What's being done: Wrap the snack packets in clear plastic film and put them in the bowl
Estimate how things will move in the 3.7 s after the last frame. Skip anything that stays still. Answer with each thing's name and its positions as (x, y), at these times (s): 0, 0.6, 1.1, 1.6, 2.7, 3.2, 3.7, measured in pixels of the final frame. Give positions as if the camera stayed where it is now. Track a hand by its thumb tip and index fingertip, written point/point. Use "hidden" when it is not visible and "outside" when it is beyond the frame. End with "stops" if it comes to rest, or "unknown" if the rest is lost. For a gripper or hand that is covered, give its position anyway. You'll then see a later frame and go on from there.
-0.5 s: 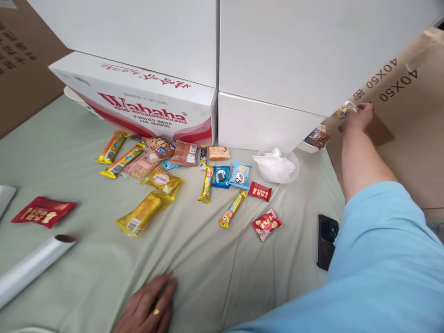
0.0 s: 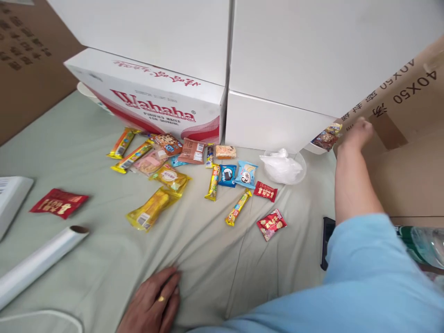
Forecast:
white paper bowl: (87, 92) (87, 92) (77, 90) (152, 174) (228, 256) (223, 288) (215, 296)
crumpled wad of plastic film: hidden hidden (55, 84) (95, 209) outside (276, 198) (277, 193)
left hand: (174, 289)/(182, 276) (67, 131)/(71, 122) (108, 106)/(105, 106) (134, 199)/(147, 194) (209, 267)/(219, 263) (195, 324)/(211, 313) (189, 332)/(205, 325)

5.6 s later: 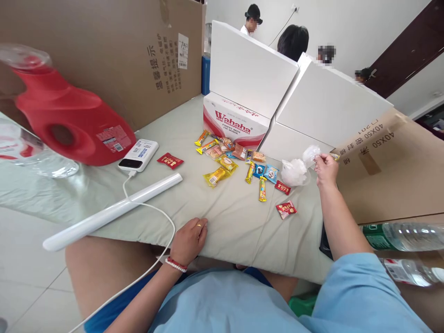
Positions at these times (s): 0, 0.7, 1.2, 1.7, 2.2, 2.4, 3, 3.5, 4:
clear plastic film sheet: (312, 155) (239, 217) (228, 223) (198, 241) (204, 224) (217, 219) (229, 227) (224, 230) (222, 227)
left hand: (206, 225)/(208, 223) (238, 219)/(229, 204) (218, 223)/(218, 223) (188, 243)/(180, 238) (195, 233)/(189, 231) (207, 230)/(201, 229) (223, 234)/(221, 230) (215, 218)/(209, 227) (201, 216)/(195, 231)
right hand: (315, 156)/(313, 157) (244, 218)/(245, 221) (242, 218)/(241, 211) (298, 179)/(298, 177) (274, 185)/(277, 179) (237, 216)/(234, 213) (236, 226)/(239, 227) (252, 216)/(253, 211) (246, 216)/(247, 217)

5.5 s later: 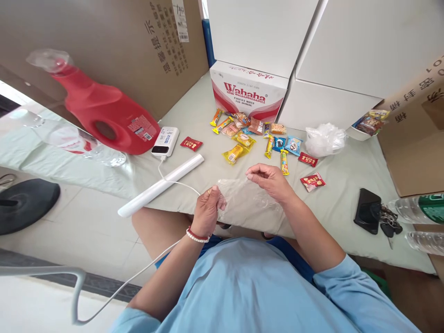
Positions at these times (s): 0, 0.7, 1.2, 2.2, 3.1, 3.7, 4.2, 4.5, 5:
clear plastic film sheet: (246, 202) (247, 189) (257, 182) (254, 195) (262, 202) (260, 204) (264, 204) (264, 202) (263, 200)
yellow snack bar with blue label: (284, 162) (284, 162) (284, 162) (284, 162) (284, 162) (284, 162) (281, 158) (276, 134) (268, 160)
slim yellow snack bar: (269, 146) (269, 146) (269, 146) (269, 146) (269, 146) (269, 146) (269, 146) (269, 146) (264, 155)
right hand: (247, 176)/(247, 176) (284, 196)/(282, 188) (274, 182)/(274, 185) (290, 191)/(290, 194) (289, 242)/(280, 243) (286, 183)/(287, 177) (280, 166)/(286, 163) (273, 147)/(278, 147) (273, 168)/(269, 160)

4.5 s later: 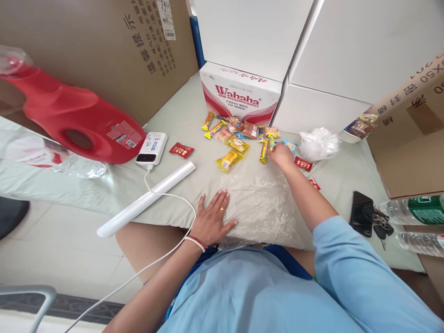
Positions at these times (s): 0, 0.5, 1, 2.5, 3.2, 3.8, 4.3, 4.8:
clear plastic film sheet: (260, 211) (259, 209) (256, 206) (258, 210) (255, 210) (252, 203) (252, 201) (257, 200)
yellow snack bar with blue label: (271, 140) (263, 168) (247, 216) (259, 215) stops
slim yellow snack bar: (264, 151) (259, 162) (244, 204) (259, 206) stops
small dark snack packet: (262, 133) (262, 133) (262, 133) (257, 202) (252, 209) (252, 209) (252, 209) hidden
right hand: (268, 152)/(273, 152) (269, 175)/(264, 167) (254, 221)/(248, 202) (270, 205)/(264, 202) (277, 244)/(271, 224) (276, 199)/(273, 200) (272, 194)/(269, 194) (256, 183)/(255, 179)

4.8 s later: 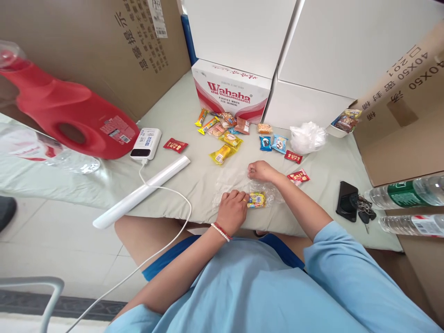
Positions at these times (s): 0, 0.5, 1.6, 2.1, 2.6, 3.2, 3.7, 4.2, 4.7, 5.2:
clear plastic film sheet: (250, 191) (243, 198) (241, 202) (248, 199) (252, 199) (244, 198) (249, 199) (261, 194) (270, 192) (289, 183)
yellow snack bar with blue label: (257, 203) (245, 205) (241, 205) (247, 203) (252, 202) (251, 201) (249, 201) (259, 193) (270, 191) (289, 180)
slim yellow snack bar: (257, 196) hidden (241, 198) (247, 197) (252, 196) (252, 195) (253, 195) (265, 191) (275, 188) (293, 181)
small dark snack packet: hidden hidden (243, 200) (246, 199) hidden hidden hidden (262, 194) (273, 191) (291, 183)
left hand: (246, 202)/(251, 198) (241, 204)/(247, 202) (217, 198)/(216, 189) (240, 199)/(240, 199) (245, 213)/(250, 196) (241, 200)/(243, 190) (246, 202)/(243, 199) (269, 226)/(276, 210) (260, 192)/(254, 189) (260, 192)/(253, 185)
right hand: (249, 176)/(248, 172) (254, 205)/(244, 205) (247, 213)/(239, 207) (248, 209)/(239, 209) (272, 198)/(272, 198) (250, 197)/(245, 198) (254, 201)/(249, 203) (269, 199)/(266, 199) (280, 193)/(272, 189) (300, 187)/(296, 180)

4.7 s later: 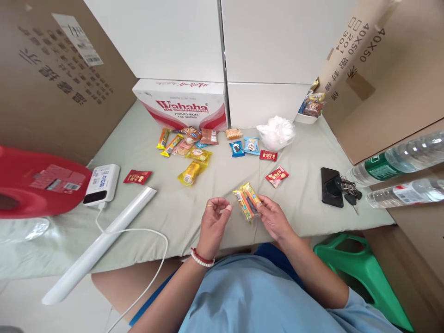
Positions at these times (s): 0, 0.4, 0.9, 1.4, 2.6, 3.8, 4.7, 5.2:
clear plastic film sheet: (248, 202) (265, 187) (320, 89) (311, 99) stops
yellow snack bar with blue label: (243, 204) (261, 187) (317, 93) hidden hidden hidden hidden hidden
slim yellow snack bar: (252, 197) (270, 182) (325, 86) hidden hidden hidden hidden hidden
small dark snack packet: (248, 202) (266, 188) (321, 92) hidden hidden hidden hidden hidden
translucent plastic film sheet: hidden hidden hidden hidden (284, 124) (234, 205) (218, 211) (235, 220)
right hand: (255, 203)/(249, 198) (276, 190)/(271, 182) (326, 92)/(326, 89) (325, 82)/(327, 84) (289, 120)/(291, 119) (236, 214)/(241, 212) (232, 212)/(240, 211) (238, 207)/(246, 211)

